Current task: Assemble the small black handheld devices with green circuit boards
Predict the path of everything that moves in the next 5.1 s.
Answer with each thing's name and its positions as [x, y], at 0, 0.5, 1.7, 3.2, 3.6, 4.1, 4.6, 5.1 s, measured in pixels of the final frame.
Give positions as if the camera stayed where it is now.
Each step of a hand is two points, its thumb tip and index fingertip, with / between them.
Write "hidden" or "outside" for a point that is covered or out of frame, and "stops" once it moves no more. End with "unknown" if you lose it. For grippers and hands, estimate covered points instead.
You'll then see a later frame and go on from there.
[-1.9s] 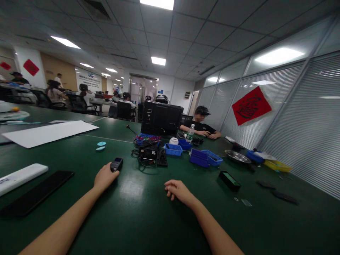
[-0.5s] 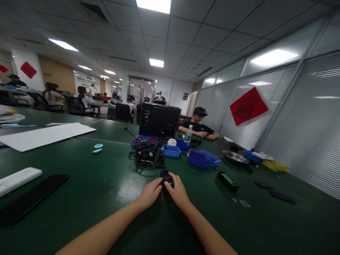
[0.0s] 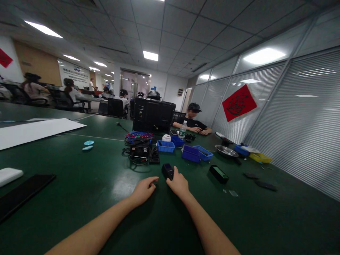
black handheld device casing: [168, 171] [183, 169] [187, 159] [166, 178] [161, 185] stops
green circuit board: hidden hidden hidden [191, 171] [191, 171] [188, 168] [180, 170] [178, 171]
left hand: [154, 187]/[159, 179] [153, 187]/[158, 177] [154, 187]/[158, 178] [152, 186]/[156, 171] [160, 193]/[159, 170] [160, 193]/[161, 180] stops
right hand: [169, 178]/[176, 167] [183, 175]/[189, 170] [188, 163]/[193, 158] [172, 172]/[173, 180] [171, 172]/[170, 176] [187, 171]/[192, 172] [183, 169]/[187, 171] [177, 174]/[182, 171]

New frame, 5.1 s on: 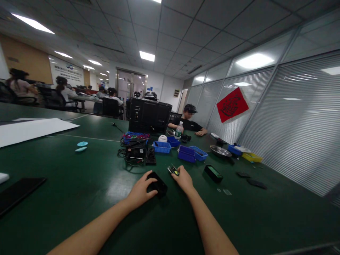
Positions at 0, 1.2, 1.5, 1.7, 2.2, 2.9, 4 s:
black handheld device casing: [157, 184] [159, 186] [158, 185] [158, 186] [158, 187] [157, 186] [147, 182]
green circuit board: [174, 171] [166, 173] [162, 171] [158, 178] [159, 179] [158, 183] [147, 180]
left hand: [155, 193]/[157, 182] [153, 193]/[154, 179] [152, 191]/[152, 178] [152, 191]/[152, 177] [152, 191]/[152, 177] [147, 183]/[147, 174] [148, 188]/[144, 169]
right hand: [173, 174]/[178, 171] [169, 178]/[170, 171] [167, 177]/[166, 169] [164, 185]/[161, 175] [165, 186]/[162, 177] [162, 183]/[160, 179] [159, 183]/[158, 174]

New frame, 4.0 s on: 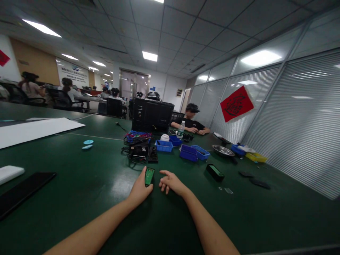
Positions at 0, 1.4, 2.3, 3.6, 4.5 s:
black handheld device casing: [149, 178] [116, 169] [107, 164] [100, 163] [130, 171]
left hand: [151, 185]/[146, 166] [112, 166]/[112, 167] [103, 163]/[102, 163] [103, 165]/[94, 160] [133, 173]/[128, 164]

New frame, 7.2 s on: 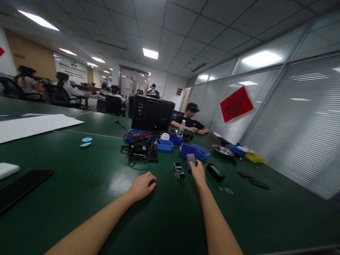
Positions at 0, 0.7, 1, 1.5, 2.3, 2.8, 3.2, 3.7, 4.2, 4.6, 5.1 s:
black handheld device casing: [191, 161] [189, 165] [181, 165] [170, 178] [169, 182] [167, 182] stops
green circuit board: [178, 171] [178, 171] [178, 171] [178, 171] [180, 168] [184, 167] [184, 166] [186, 164] [185, 157] [177, 166] [175, 168]
left hand: [155, 184]/[157, 181] [155, 184]/[157, 181] [155, 183]/[157, 181] [155, 184]/[157, 181] [162, 186]/[163, 183] [161, 188]/[161, 170] [161, 188]/[161, 174] [159, 184]/[159, 171] stops
right hand: [191, 162]/[195, 160] [195, 167]/[195, 162] [184, 162]/[182, 165] [175, 168]/[175, 170] [184, 169]/[182, 163] [183, 171]/[185, 165] [186, 168]/[184, 168] [185, 169]/[188, 167] [180, 170]/[178, 162] [173, 179]/[171, 170] [172, 179]/[170, 171]

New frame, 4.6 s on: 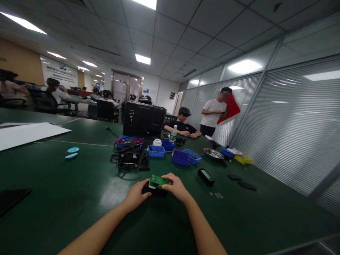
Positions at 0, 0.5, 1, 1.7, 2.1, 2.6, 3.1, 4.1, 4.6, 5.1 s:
black handheld device casing: [155, 190] [156, 190] [155, 190] [161, 179] [158, 180] [154, 183] [144, 183] [142, 182] [128, 180] [109, 179]
left hand: [149, 194]/[150, 180] [149, 194]/[150, 178] [149, 192]/[151, 180] [143, 188]/[145, 175] [143, 188]/[145, 177] [140, 186]/[144, 179] [147, 186]/[142, 174] [142, 189]/[140, 174] [129, 187]/[127, 174] [110, 184]/[103, 172]
right hand: [163, 188]/[161, 178] [162, 189]/[160, 180] [159, 194]/[158, 182] [164, 187]/[166, 176] [162, 187]/[163, 178] [163, 178]/[160, 175] [154, 182]/[148, 181] [163, 185]/[160, 174] [171, 183]/[165, 185] [168, 186]/[163, 189]

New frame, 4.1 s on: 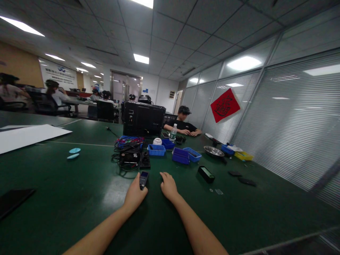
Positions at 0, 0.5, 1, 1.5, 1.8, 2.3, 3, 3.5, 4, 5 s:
black handheld device casing: [143, 180] [130, 178] [111, 177] [83, 173] [76, 172] [76, 173] [75, 173] [93, 176] [122, 181] [147, 183]
left hand: [144, 187]/[141, 172] [130, 185]/[129, 172] [112, 182]/[105, 171] [87, 176]/[75, 168] [81, 172]/[65, 167] [84, 175]/[64, 168] [79, 175]/[63, 170] [94, 182]/[85, 173] [121, 188]/[117, 176] [148, 193]/[142, 173]
right hand: [164, 183]/[161, 173] [172, 180]/[165, 182] [169, 184]/[164, 187] [168, 183]/[163, 188] [168, 183]/[163, 188] [167, 183]/[163, 188] [167, 183]/[163, 189] [166, 182]/[163, 188] [165, 183]/[162, 189] [162, 178]/[158, 177]

